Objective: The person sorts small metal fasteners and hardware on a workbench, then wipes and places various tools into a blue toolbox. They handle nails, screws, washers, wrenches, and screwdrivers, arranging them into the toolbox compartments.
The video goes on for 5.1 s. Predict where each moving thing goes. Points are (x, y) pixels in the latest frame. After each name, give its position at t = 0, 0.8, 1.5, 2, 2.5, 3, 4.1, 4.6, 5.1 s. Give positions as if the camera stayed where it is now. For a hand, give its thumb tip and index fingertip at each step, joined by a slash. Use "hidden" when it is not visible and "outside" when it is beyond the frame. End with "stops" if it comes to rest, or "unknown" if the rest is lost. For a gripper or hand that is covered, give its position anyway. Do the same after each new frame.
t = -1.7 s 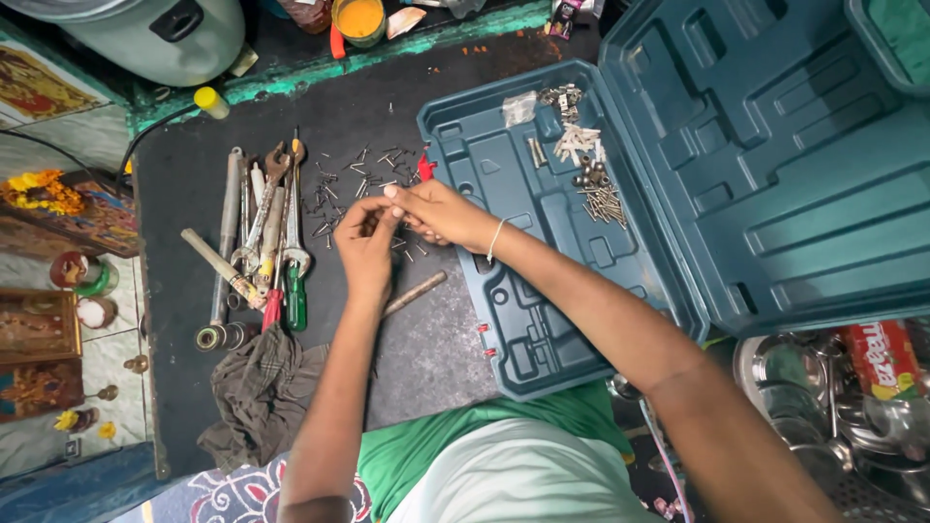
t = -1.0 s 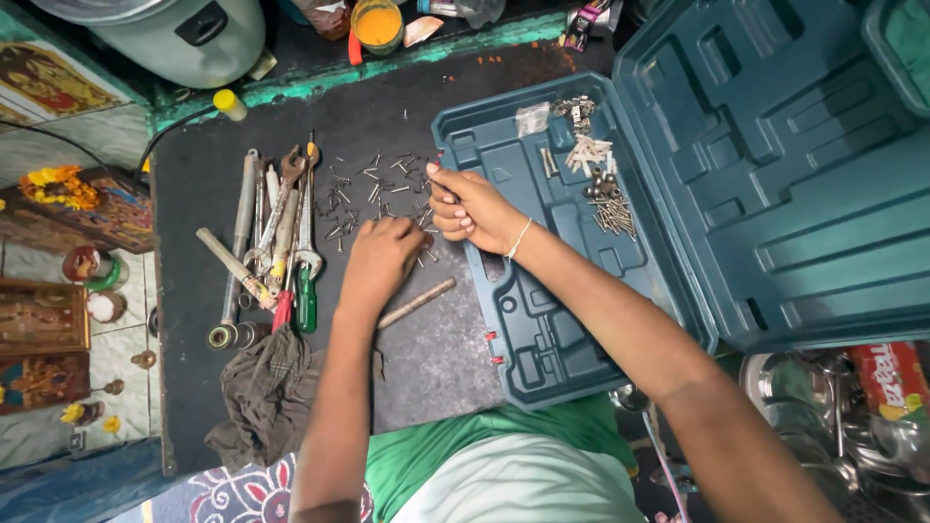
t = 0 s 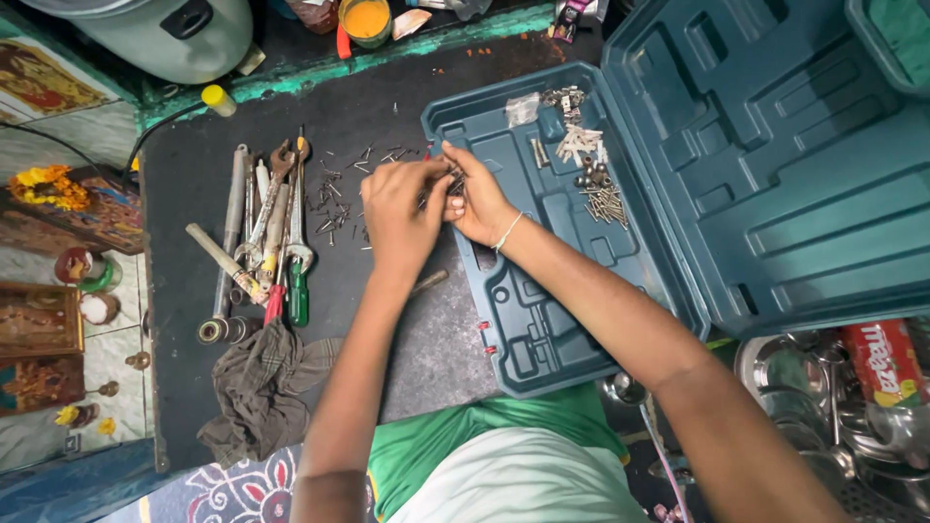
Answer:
bunch of black screws: (455, 180) (453, 175) (450, 174) (452, 177) (445, 182) (453, 178) (430, 193) (443, 182) (442, 186)
left hand: (448, 181)/(441, 170) (397, 202)/(394, 196) (406, 202)/(402, 197) (407, 212)/(398, 207) (427, 186)/(426, 175) (409, 195)/(406, 192) (413, 190)/(407, 185) (367, 178)/(367, 176) (384, 210)/(383, 201)
right hand: (448, 145)/(442, 170) (450, 137)/(448, 179) (450, 136)/(447, 178) (449, 138)/(447, 179) (442, 146)/(435, 180) (443, 140)/(448, 174) (420, 159)/(416, 188) (431, 153)/(434, 178) (429, 155)/(434, 182)

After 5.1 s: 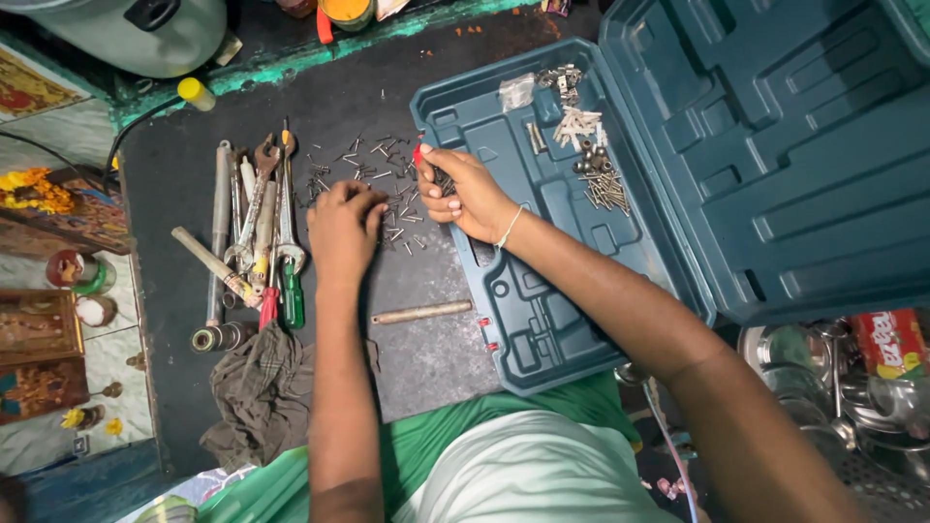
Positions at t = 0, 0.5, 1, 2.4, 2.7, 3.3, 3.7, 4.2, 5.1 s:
bunch of black screws: (443, 182) (442, 182) (441, 182) (416, 186) (422, 176) (433, 173) (440, 171) (517, 129) (615, 246)
left hand: (384, 208)/(382, 198) (384, 205)/(375, 197) (383, 196)/(373, 196) (358, 207)/(342, 198) (357, 186)/(348, 182) (403, 185)/(389, 184) (383, 183)/(383, 183) (332, 175)/(336, 179) (273, 174)/(281, 182)
right hand: (429, 149)/(435, 178) (427, 150)/(436, 178) (427, 152)/(435, 180) (414, 150)/(423, 180) (417, 143)/(426, 172) (406, 157)/(418, 184) (432, 150)/(436, 170) (505, 85)/(507, 123) (584, 176)/(592, 176)

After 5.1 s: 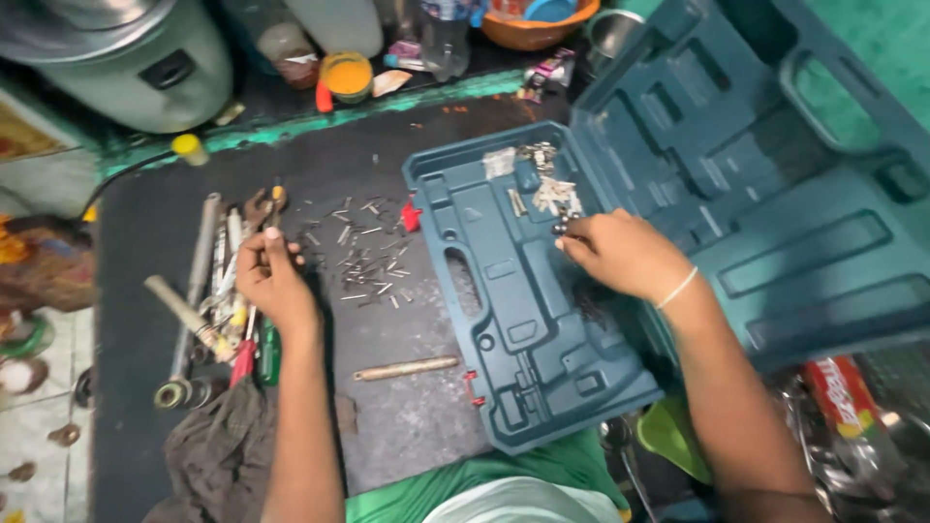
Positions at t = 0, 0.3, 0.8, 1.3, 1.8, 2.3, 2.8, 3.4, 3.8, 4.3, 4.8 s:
pile of mixed nails and screws: (368, 259) (368, 259) (367, 251) (357, 251) (355, 258) (378, 283) (356, 267) (355, 266) (355, 266) (354, 264) (348, 290)
left hand: (275, 232)/(281, 240) (339, 253)/(324, 231) (354, 254)/(329, 225) (347, 240)/(314, 221) (337, 240)/(307, 214) (255, 239)/(267, 204) (293, 231)/(299, 219) (236, 259)/(269, 212) (271, 242)/(279, 211) (237, 253)/(275, 209) (250, 255)/(280, 212)
right hand: (559, 247)/(566, 248) (375, 350)/(387, 293) (345, 277)/(392, 234) (351, 223)/(385, 191) (347, 216)/(349, 197) (309, 247)/(299, 219) (331, 220)/(360, 176) (341, 194)/(341, 183) (354, 185)/(365, 152) (346, 212)/(347, 196) (324, 305)/(308, 255)

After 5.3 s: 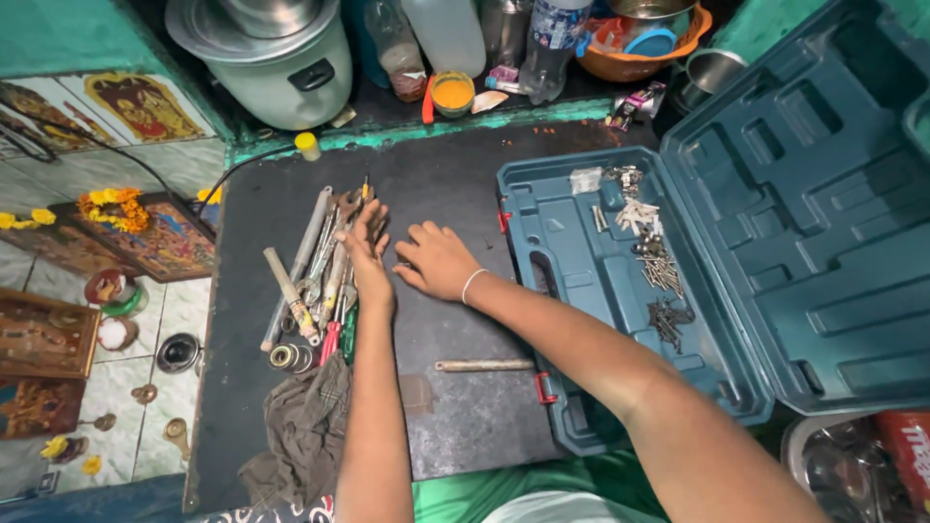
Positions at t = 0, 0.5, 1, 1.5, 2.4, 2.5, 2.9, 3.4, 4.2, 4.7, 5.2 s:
pile of mixed nails and screws: (423, 272) (427, 250) (538, 198) (697, 323) (691, 364) stops
left hand: (340, 233)/(374, 203) (340, 233)/(379, 209) (440, 246)/(430, 228) (478, 281)/(466, 238) (489, 297)/(476, 243) (491, 289)/(473, 234) (465, 248)/(445, 220) (448, 231)/(426, 238) (544, 196)/(543, 230) (654, 291)/(626, 283) (499, 235)/(492, 233)
right hand: (398, 273)/(404, 256) (407, 233)/(422, 236) (526, 150)/(534, 170) (687, 276)/(685, 303) (728, 301)/(720, 308) (708, 302)/(700, 311) (666, 299)/(661, 303) (648, 303)/(644, 309) (619, 272)/(575, 271) (620, 265)/(594, 253) (683, 311)/(683, 334)

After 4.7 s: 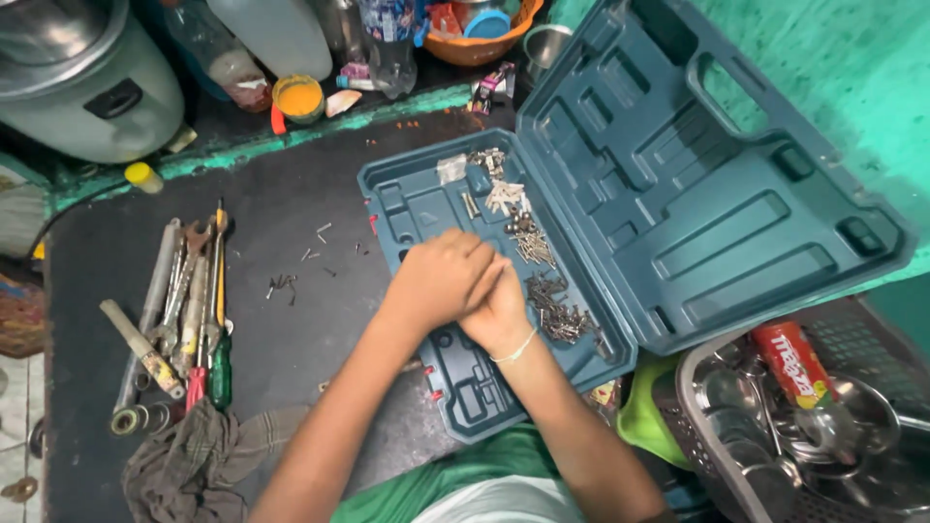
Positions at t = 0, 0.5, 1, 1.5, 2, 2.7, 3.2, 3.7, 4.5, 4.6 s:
left hand: (503, 265)/(480, 263) (351, 244)/(345, 243) (285, 264)/(270, 249) (381, 274)/(366, 231) (356, 259)/(345, 256) (323, 219)/(315, 244) (429, 235)/(412, 258) (401, 263)/(388, 259) (362, 274)/(332, 267) (338, 264)/(331, 263)
right hand: (484, 246)/(455, 240) (545, 276)/(552, 297) (553, 294)/(557, 291) (547, 289)/(549, 285) (550, 285)/(553, 283) (519, 287)/(513, 291) (438, 264)/(398, 265) (445, 270)/(446, 292) (528, 306)/(538, 293) (514, 311)/(522, 301)

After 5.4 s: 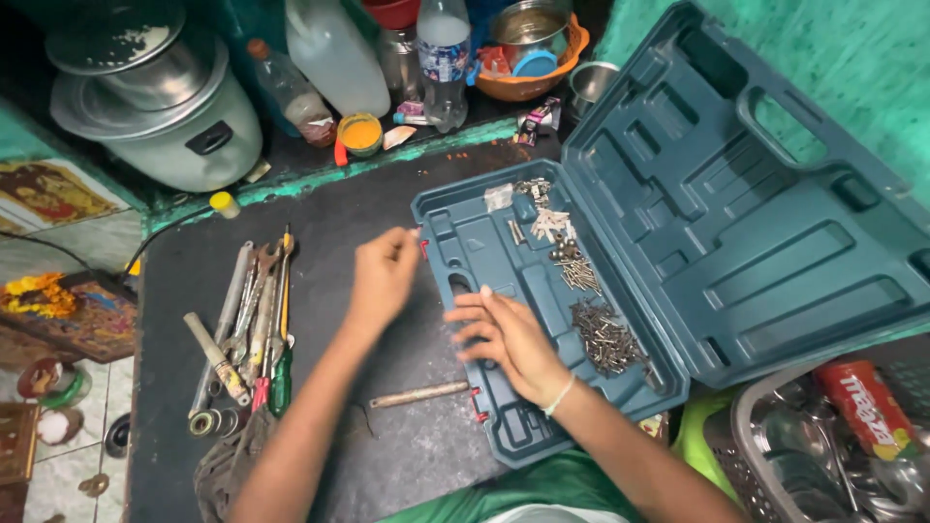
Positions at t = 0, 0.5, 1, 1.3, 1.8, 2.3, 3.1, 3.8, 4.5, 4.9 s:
rusty metal rod: (418, 394) (418, 394) (418, 394) (418, 394) (418, 394) (418, 394) (418, 394) (397, 373) (359, 300) (349, 320)
left hand: (416, 237)/(411, 256) (437, 264)/(427, 259) (352, 246)/(342, 257) (401, 268)/(373, 279) (389, 257)/(376, 273) (589, 294)/(562, 297) (362, 285)/(430, 247) (383, 387)/(376, 373) (364, 391)/(340, 361) (274, 466)/(244, 456)
right hand: (488, 295)/(458, 305) (522, 290)/(527, 314) (607, 301)/(612, 303) (557, 323)/(562, 321) (543, 330)/(544, 329) (498, 392)/(500, 382) (379, 370)/(342, 319) (396, 324)/(394, 311) (370, 311)/(363, 302) (364, 329)/(353, 319)

